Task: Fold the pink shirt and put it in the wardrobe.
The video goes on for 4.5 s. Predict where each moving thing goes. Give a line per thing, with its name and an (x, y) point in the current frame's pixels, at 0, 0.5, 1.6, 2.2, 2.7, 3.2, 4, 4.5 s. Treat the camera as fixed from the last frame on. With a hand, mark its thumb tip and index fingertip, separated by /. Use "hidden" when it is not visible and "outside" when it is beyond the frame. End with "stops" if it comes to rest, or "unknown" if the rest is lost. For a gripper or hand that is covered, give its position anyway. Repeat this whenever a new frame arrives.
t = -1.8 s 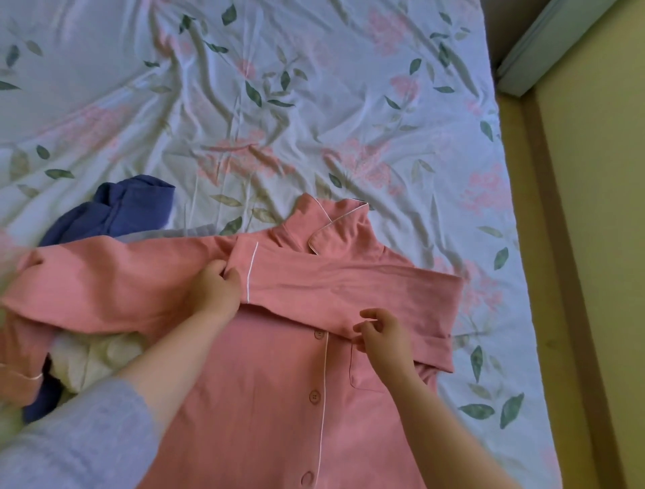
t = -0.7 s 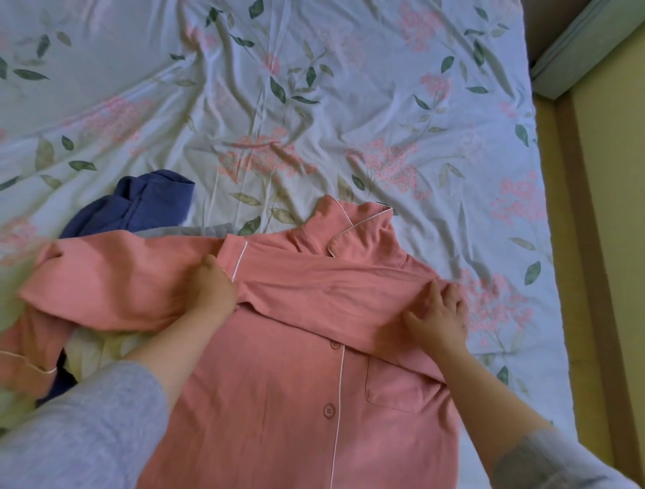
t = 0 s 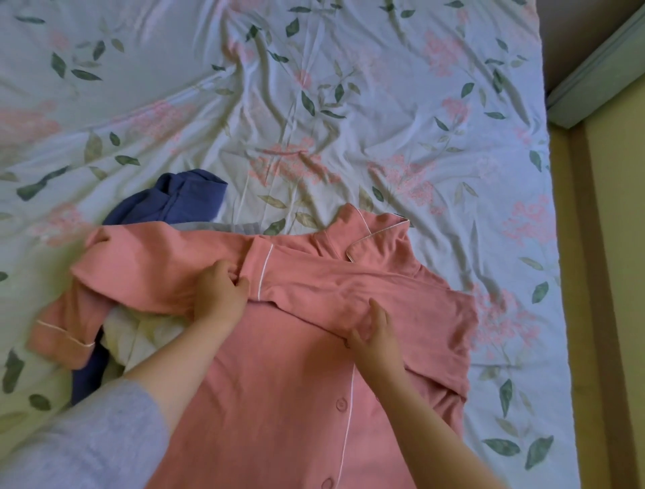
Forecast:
pink shirt: (312, 358) (285, 365) (242, 360) (328, 374) (321, 379) (313, 376) (338, 377) (335, 373)
left hand: (240, 277)/(233, 268) (164, 299)/(155, 320) (128, 214)/(127, 182) (327, 341)/(331, 307) (281, 330)/(294, 295) (280, 344)/(291, 301) (341, 302)/(342, 270) (326, 298)/(325, 264)
right hand: (353, 331)/(373, 299) (237, 295)/(254, 281) (239, 290)/(231, 285) (418, 326)/(415, 315) (329, 303)/(339, 287) (343, 276)/(343, 281) (470, 326)/(483, 330) (459, 333)/(462, 349)

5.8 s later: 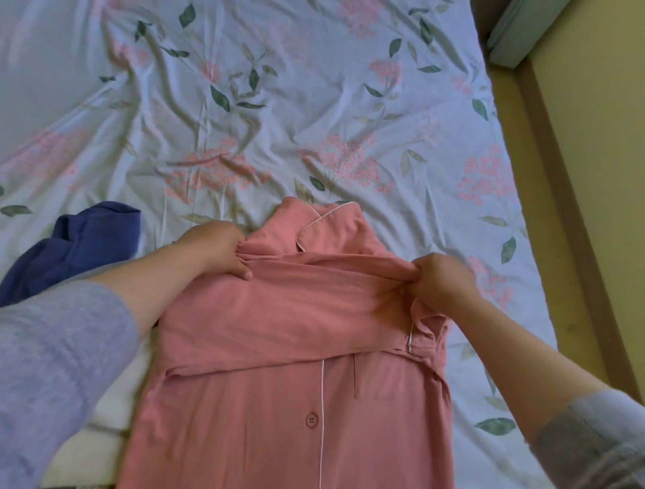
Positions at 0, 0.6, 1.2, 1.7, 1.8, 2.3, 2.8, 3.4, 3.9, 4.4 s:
pink shirt: (297, 368) (314, 320) (298, 425) (295, 431) (295, 435) (304, 436) (300, 436) (294, 438) (279, 438) (294, 435)
left hand: (251, 275)/(230, 258) (257, 204)/(238, 200) (229, 348)/(207, 349) (264, 390)/(243, 366) (262, 389)/(248, 378) outside/(233, 485) (193, 391)/(172, 367) (158, 376)/(154, 406) (190, 411)/(189, 394) (175, 406)/(177, 395)
right hand: (406, 290)/(410, 285) (443, 240)/(448, 237) (437, 364)/(451, 372) (343, 393)/(367, 367) (351, 383)/(367, 385) outside/(378, 484) (352, 440)/(347, 423) (299, 372)/(304, 351) (287, 400)/(301, 374) (294, 432)/(294, 405)

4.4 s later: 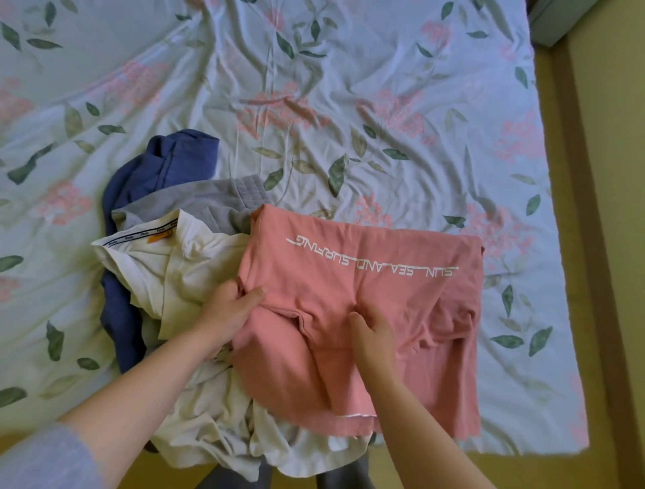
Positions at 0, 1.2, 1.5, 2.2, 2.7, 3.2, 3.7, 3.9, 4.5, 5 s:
pink shirt: (355, 318) (414, 322) (413, 324) (408, 328) (407, 327) (405, 322) (439, 298) (447, 276) (405, 267) (412, 268)
left hand: (265, 286)/(263, 280) (402, 343)/(386, 333) (381, 393)/(391, 385) (352, 375)/(337, 369) (350, 453)/(355, 381) (344, 407)/(349, 394) (389, 324)/(393, 319) (388, 234)/(386, 237) (361, 211)/(340, 226) (376, 232)/(343, 239)
right hand: (354, 317)/(351, 302) (465, 355)/(448, 361) (418, 327)/(411, 337) (414, 379)/(420, 360) (422, 411)/(425, 365) (448, 421)/(434, 373) (532, 369)/(516, 362) (540, 291)/(537, 301) (473, 249)/(493, 241) (485, 289)/(478, 309)

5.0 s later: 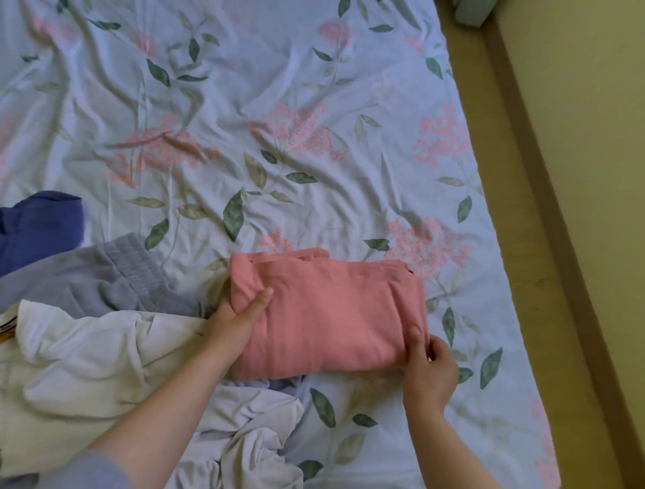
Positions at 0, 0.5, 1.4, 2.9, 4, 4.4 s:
pink shirt: (328, 315) (331, 314) (327, 308) (291, 355) hidden hidden
left hand: (270, 285)/(251, 288) (265, 287)/(240, 291) (327, 310)/(287, 261) (215, 334)/(218, 324) unknown
right hand: (414, 325)/(410, 349) (424, 296)/(431, 330) (406, 276)/(429, 253) (332, 270)/(354, 280) unknown

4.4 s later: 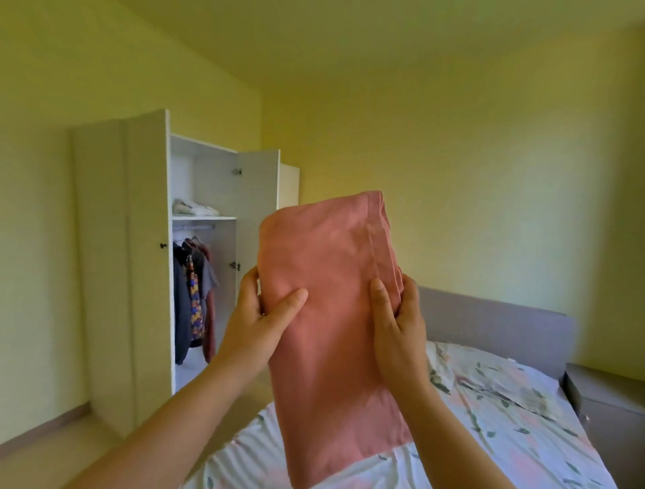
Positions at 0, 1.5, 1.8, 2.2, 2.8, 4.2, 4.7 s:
pink shirt: (333, 333) (107, 242) (108, 234) (102, 233) (150, 238) (239, 236) (244, 231)
left hand: (304, 292)/(278, 261) (80, 223)/(72, 206) (82, 218)/(77, 203) (81, 218)/(82, 204) (136, 222)/(140, 213) (230, 223)/(233, 218) (236, 219)/(237, 215)
right hand: (380, 281)/(379, 271) (135, 220)/(145, 218) (131, 216)/(140, 214) (119, 216)/(130, 216) (162, 221)/(173, 220) (249, 223)/(254, 223) (254, 219)/(257, 218)

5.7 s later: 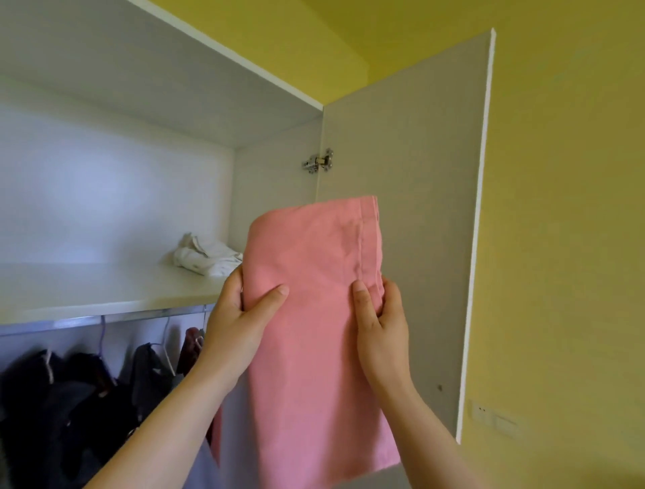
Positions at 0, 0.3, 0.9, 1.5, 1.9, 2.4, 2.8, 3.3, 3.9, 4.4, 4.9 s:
pink shirt: (316, 341) (290, 300) (265, 252) (239, 227) (224, 256) (222, 253) (228, 247) (228, 247) (228, 247) hidden hidden
left hand: (285, 286)/(269, 260) (264, 257)/(256, 243) (249, 213)/(238, 201) (225, 195)/(213, 192) (213, 227)/(192, 221) (210, 236)/(203, 234) (221, 223)/(221, 221) (220, 231)/(218, 225) (80, 235)/(83, 227) outside unknown
right hand: (358, 285)/(360, 277) (324, 255)/(326, 250) (287, 211)/(287, 215) (253, 197)/(253, 200) (234, 236)/(245, 230) (229, 238)/(234, 234) (256, 215)/(253, 213) (267, 226)/(263, 221) (149, 227)/(142, 219) outside unknown

